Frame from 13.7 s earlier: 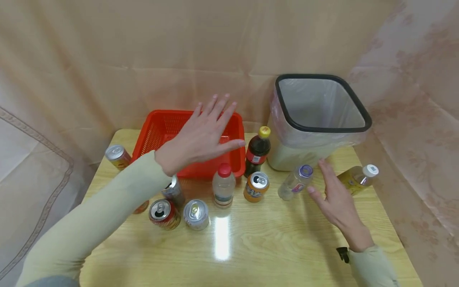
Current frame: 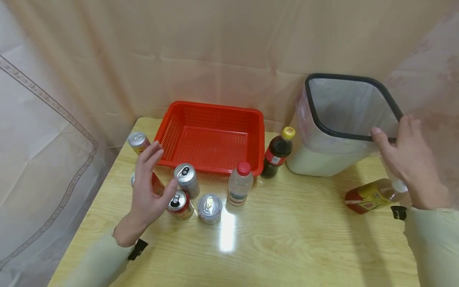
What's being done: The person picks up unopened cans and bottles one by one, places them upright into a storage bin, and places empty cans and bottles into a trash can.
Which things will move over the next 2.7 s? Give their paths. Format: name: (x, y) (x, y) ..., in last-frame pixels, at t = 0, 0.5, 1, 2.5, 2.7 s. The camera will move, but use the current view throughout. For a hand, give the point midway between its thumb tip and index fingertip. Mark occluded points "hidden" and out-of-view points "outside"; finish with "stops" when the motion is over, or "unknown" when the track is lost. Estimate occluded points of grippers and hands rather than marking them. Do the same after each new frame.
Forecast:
opened red and gold can: (180, 205) (180, 205) (179, 204) (159, 180) hidden
left hand: (172, 165) (172, 192) (180, 196) (171, 175) unknown

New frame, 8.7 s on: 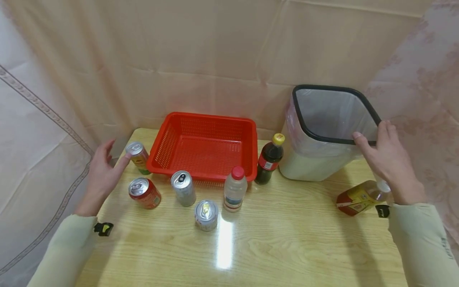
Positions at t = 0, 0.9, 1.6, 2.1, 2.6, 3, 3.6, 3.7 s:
left hand: (122, 145) (135, 145) (139, 144) (154, 158) (157, 160) stops

